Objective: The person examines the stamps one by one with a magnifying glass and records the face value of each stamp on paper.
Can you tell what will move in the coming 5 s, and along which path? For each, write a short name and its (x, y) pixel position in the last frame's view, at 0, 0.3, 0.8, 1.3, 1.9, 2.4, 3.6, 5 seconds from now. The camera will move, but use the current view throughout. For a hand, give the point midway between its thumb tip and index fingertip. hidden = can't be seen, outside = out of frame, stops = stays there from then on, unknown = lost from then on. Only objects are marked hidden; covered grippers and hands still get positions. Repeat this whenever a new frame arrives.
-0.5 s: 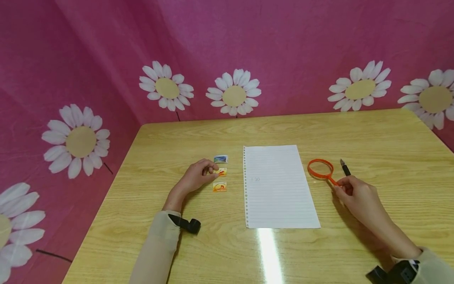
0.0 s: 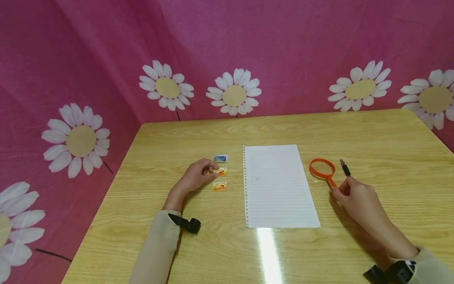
black ballpoint pen: (348, 174) (348, 174) (348, 174) (348, 174) (348, 174) (348, 174) (359, 190) (361, 187)
left hand: (221, 171) (221, 171) (221, 170) (221, 168) (216, 175) (217, 184) (240, 202) (249, 211)
right hand: (335, 189) (332, 192) (330, 194) (331, 189) (340, 179) (344, 171) (341, 167) (347, 166)

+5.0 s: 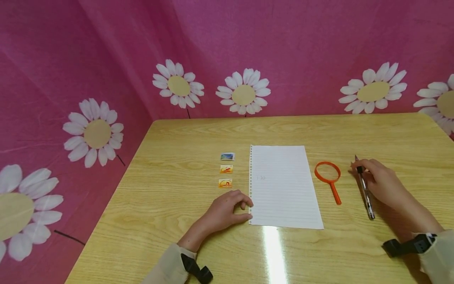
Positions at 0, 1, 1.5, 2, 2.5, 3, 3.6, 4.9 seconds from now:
black ballpoint pen: (365, 188) (386, 161) (394, 157) (371, 166) (353, 168) (331, 165) (307, 163) (294, 162)
right hand: (356, 169) (361, 158) (364, 160) (341, 171) (325, 174) (310, 174) (293, 174) (286, 172)

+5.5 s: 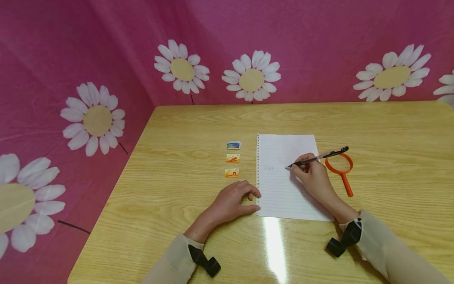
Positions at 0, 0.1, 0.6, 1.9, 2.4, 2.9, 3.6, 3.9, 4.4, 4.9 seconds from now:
black ballpoint pen: (317, 158) (318, 157) (316, 158) (319, 157) (321, 156) (321, 157) (322, 158) (324, 157) (333, 159) (344, 162)
right hand: (295, 164) (296, 165) (294, 166) (297, 164) (299, 164) (298, 163) (298, 163) (298, 162) (306, 162) (313, 164)

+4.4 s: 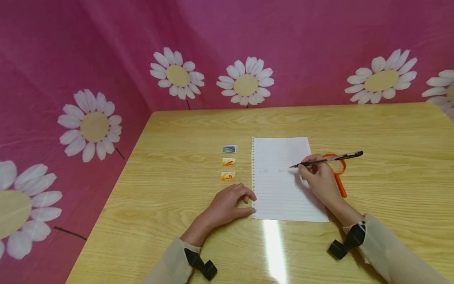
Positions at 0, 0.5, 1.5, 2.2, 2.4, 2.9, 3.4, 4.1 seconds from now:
black ballpoint pen: (326, 160) (336, 162) (366, 163) (388, 165) (395, 166) (404, 168) (410, 168) (419, 170)
right hand: (300, 164) (307, 165) (330, 162) (348, 163) (354, 163) (362, 164) (367, 163) (377, 164)

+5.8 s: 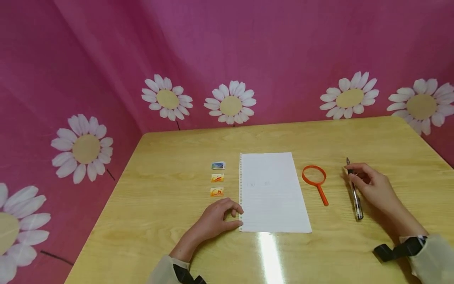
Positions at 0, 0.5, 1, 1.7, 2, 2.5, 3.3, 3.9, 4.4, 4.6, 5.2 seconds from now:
black ballpoint pen: (354, 189) (362, 200) (360, 200) (344, 190) stops
left hand: (244, 216) (245, 217) (245, 217) (243, 213) (241, 207) (231, 195) (215, 170) (216, 164) stops
right hand: (345, 169) (337, 173) (334, 175) (333, 173) (327, 176) (324, 182) (321, 192) (320, 194) (319, 195) (320, 195) (325, 192)

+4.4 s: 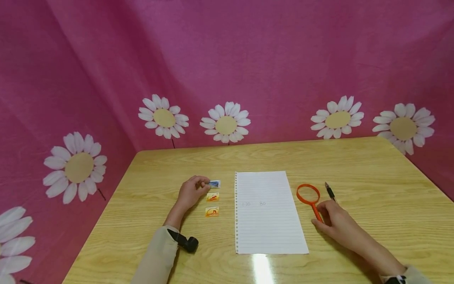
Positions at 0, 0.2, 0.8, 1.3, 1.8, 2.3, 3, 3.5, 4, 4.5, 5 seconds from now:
orange magnifying glass: (311, 201) (311, 201) (311, 199) (310, 196) (306, 192) (302, 192) (291, 192) (279, 191) (268, 191) (260, 191) (254, 190)
right hand: (313, 211) (314, 211) (319, 208) (320, 205) (316, 202) (310, 203) (303, 200) (291, 199) (280, 197) (273, 196) (267, 194)

